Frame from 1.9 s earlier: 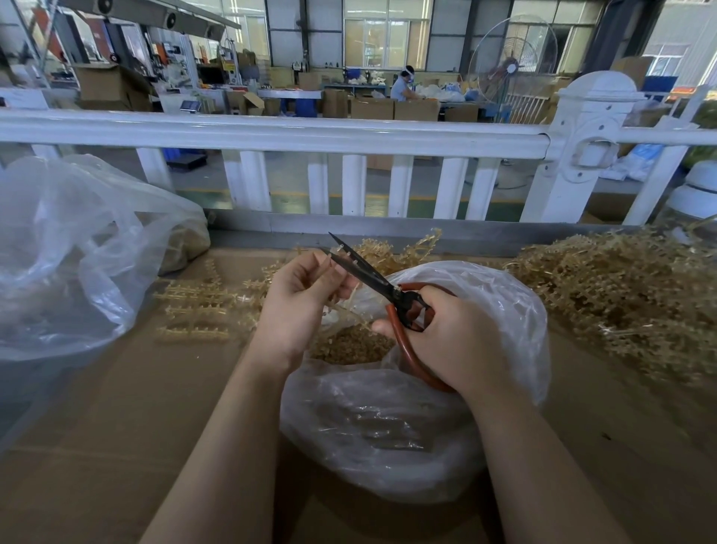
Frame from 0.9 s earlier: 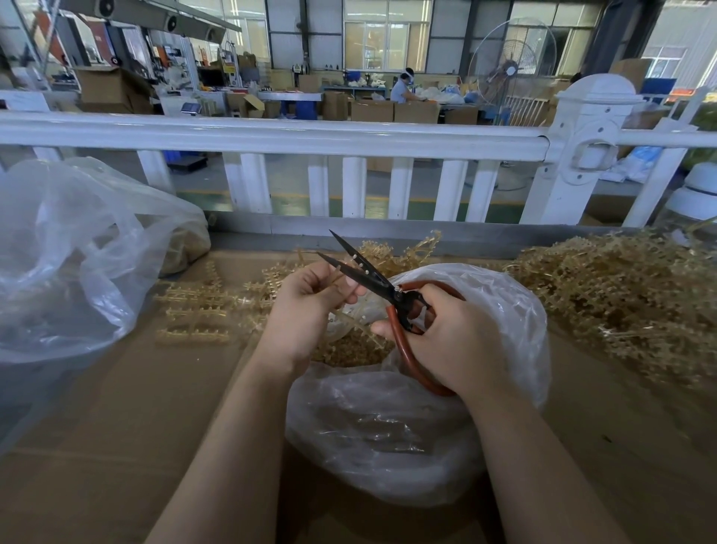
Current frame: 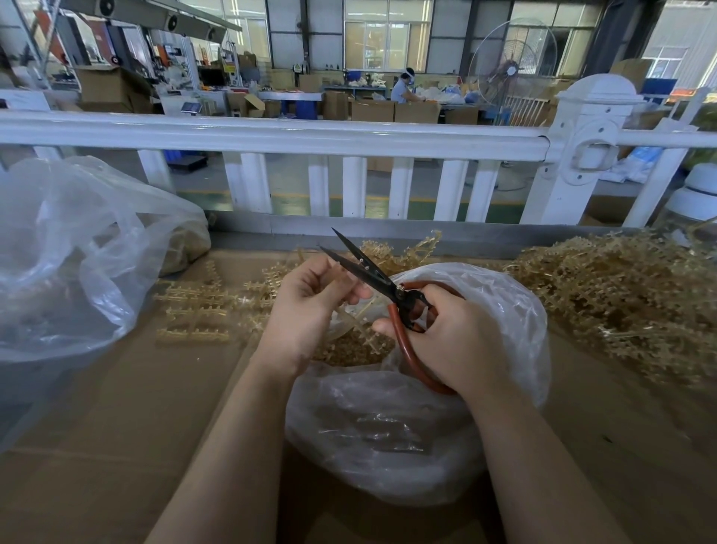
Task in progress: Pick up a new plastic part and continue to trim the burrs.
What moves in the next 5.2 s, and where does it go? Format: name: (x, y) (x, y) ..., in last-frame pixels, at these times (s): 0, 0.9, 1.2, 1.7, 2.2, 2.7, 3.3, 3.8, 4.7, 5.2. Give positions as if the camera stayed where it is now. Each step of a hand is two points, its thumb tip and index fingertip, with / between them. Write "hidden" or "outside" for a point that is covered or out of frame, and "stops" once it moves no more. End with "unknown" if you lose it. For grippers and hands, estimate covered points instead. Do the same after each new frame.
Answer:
red-handled scissors: (399, 296) (401, 297) (400, 296) (405, 293) (407, 283) (444, 262) (443, 262) (434, 264) (439, 262) (417, 271)
translucent amber plastic sprig: (351, 303) (355, 305) (355, 304) (358, 302) (371, 305) (392, 293) (394, 291) (389, 285) (383, 280) (362, 270)
left hand: (351, 274)/(360, 279) (356, 280)/(368, 274) (353, 278)/(366, 274) (355, 277)/(361, 280) (383, 290)/(368, 277) (366, 311)/(367, 296) (387, 311)/(388, 302) (380, 295)/(382, 296) (391, 309)/(389, 309) (386, 293)/(376, 285)
right hand: (374, 321)/(397, 311) (376, 318)/(397, 306) (375, 319)/(397, 311) (374, 312)/(393, 309) (382, 309)/(386, 305) (410, 283)/(408, 293) (410, 282)/(407, 296) (400, 285)/(401, 291) (403, 286)/(400, 291) (386, 304)/(391, 296)

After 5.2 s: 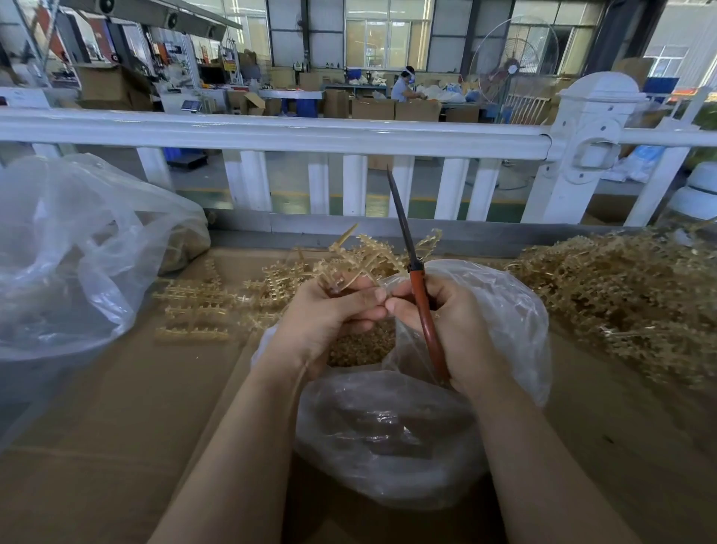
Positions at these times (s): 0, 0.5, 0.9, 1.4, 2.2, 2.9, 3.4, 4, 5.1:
red-handled scissors: (417, 270) (402, 293) (396, 299) (396, 300) (395, 301) (396, 301) (395, 306) (398, 297) (399, 299)
translucent amber plastic sprig: (361, 269) (312, 250) (317, 242) (315, 243) (326, 249) (323, 245) (299, 240) (323, 255) (326, 265)
left hand: (385, 293)/(375, 285) (350, 274)/(347, 270) (348, 277)/(351, 267) (348, 276)/(343, 270) (349, 291)/(353, 284) (334, 265)/(342, 266) (312, 256)/(321, 254) (355, 272)/(359, 284) (352, 278)/(353, 275)
right hand: (386, 303)/(390, 295) (370, 321)/(394, 308) (368, 325)/(396, 307) (367, 321)/(387, 298) (370, 322)/(391, 303) (367, 322)/(389, 299) (371, 325)/(387, 308) (374, 320)/(402, 308) (372, 321)/(402, 312)

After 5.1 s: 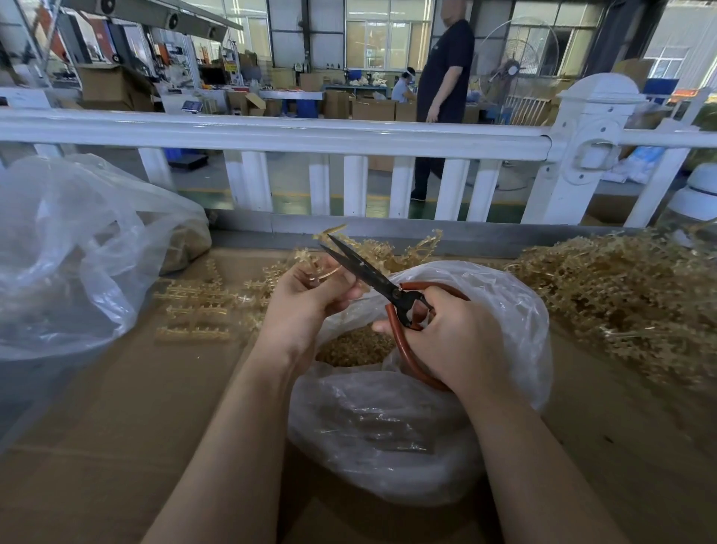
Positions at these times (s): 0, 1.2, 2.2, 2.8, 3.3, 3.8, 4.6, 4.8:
red-handled scissors: (400, 298) (397, 298) (399, 299) (395, 304) (411, 271) (411, 273) (399, 295) (398, 295)
translucent amber plastic sprig: (327, 265) (328, 264) (334, 261) (326, 253) (367, 256) (363, 261) (343, 269) (342, 268)
left hand: (353, 278)/(354, 275) (348, 281)/(344, 274) (348, 279)/(343, 272) (328, 270)/(327, 264) (375, 283)/(369, 283) (362, 268)/(365, 271) (357, 277)/(361, 282) (358, 281)/(361, 278)
right hand: (373, 320)/(403, 311) (372, 324)/(402, 315) (371, 322)/(396, 310) (368, 326)/(386, 305) (383, 294)/(384, 307) (385, 295)/(390, 305) (374, 318)/(398, 305) (372, 318)/(399, 307)

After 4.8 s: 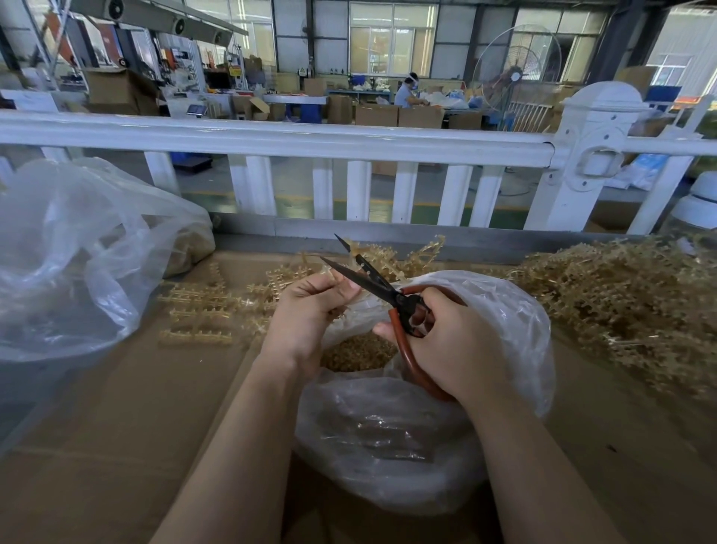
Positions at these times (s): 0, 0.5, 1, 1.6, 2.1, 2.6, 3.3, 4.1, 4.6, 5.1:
red-handled scissors: (401, 301) (401, 301) (401, 299) (400, 298) (400, 300) (401, 301) (414, 282) (446, 268) (419, 283) (397, 303)
translucent amber plastic sprig: (346, 274) (349, 271) (351, 267) (356, 275) (352, 272) (324, 266) (357, 273) (383, 295) (341, 260) (348, 270)
left hand: (361, 287)/(365, 284) (363, 284)/(365, 279) (363, 282)/(365, 285) (370, 289)/(370, 291) (364, 289)/(361, 289) (332, 270)/(335, 271) (364, 279)/(368, 280) (378, 318)/(387, 300) (351, 273)/(347, 260) (351, 280)/(348, 265)
right hand: (375, 324)/(402, 312) (377, 322)/(398, 309) (372, 317)/(393, 299) (374, 318)/(396, 298) (374, 318)/(402, 310) (376, 321)/(400, 310) (392, 302)/(392, 318) (417, 286)/(414, 298) (385, 303)/(404, 298) (367, 328)/(400, 310)

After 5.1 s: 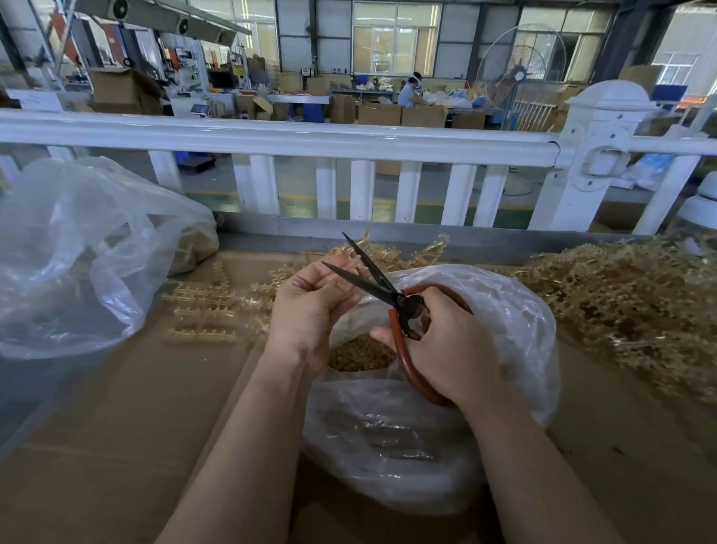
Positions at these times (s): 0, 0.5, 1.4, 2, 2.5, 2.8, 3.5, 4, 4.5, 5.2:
red-handled scissors: (401, 303) (403, 300) (403, 300) (403, 300) (402, 300) (403, 301) (412, 280) (412, 281) (416, 282) (404, 300)
translucent amber plastic sprig: (352, 270) (357, 267) (358, 268) (356, 266) (360, 262) (362, 265) (387, 293) (389, 292) (366, 268) (358, 263)
left hand: (355, 280)/(352, 265) (360, 279)/(362, 263) (363, 288)/(368, 276) (361, 288)/(365, 274) (363, 295)/(366, 285) (364, 296)/(363, 284) (396, 323)/(386, 287) (400, 316)/(389, 293) (363, 272)/(370, 273) (348, 270)/(355, 263)
right hand: (370, 328)/(404, 310) (375, 321)/(405, 310) (376, 322)/(410, 317) (375, 322)/(410, 322) (376, 322)/(406, 319) (372, 324)/(409, 321) (387, 304)/(396, 300) (388, 303)/(393, 299) (387, 300)/(401, 295) (375, 324)/(410, 310)

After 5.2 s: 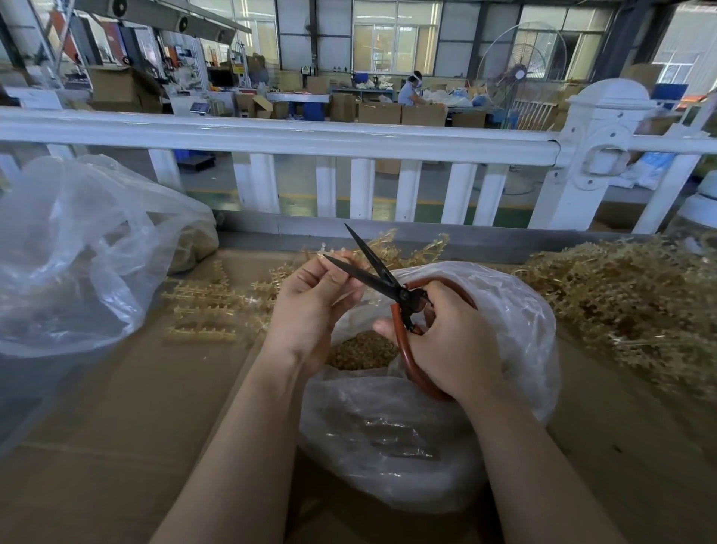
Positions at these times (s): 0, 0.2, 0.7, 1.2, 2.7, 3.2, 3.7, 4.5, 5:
translucent amber plastic sprig: (358, 260) (357, 258) (353, 251) (354, 253) (363, 276) (364, 276) (365, 284) (365, 287) (363, 289)
left hand: (349, 267)/(355, 260) (351, 265)/(358, 257) (347, 268)/(355, 262) (345, 265)/(351, 263) (353, 272)/(359, 275) (350, 274)/(359, 270) (350, 280)/(363, 276) (341, 268)/(349, 274) (348, 278)/(358, 277)
right hand: (376, 321)/(410, 307) (377, 320)/(414, 311) (374, 317)/(414, 321) (376, 319)/(414, 323) (381, 317)/(409, 317) (376, 320)/(414, 321) (380, 318)/(406, 314) (377, 321)/(401, 307) (381, 317)/(407, 308)

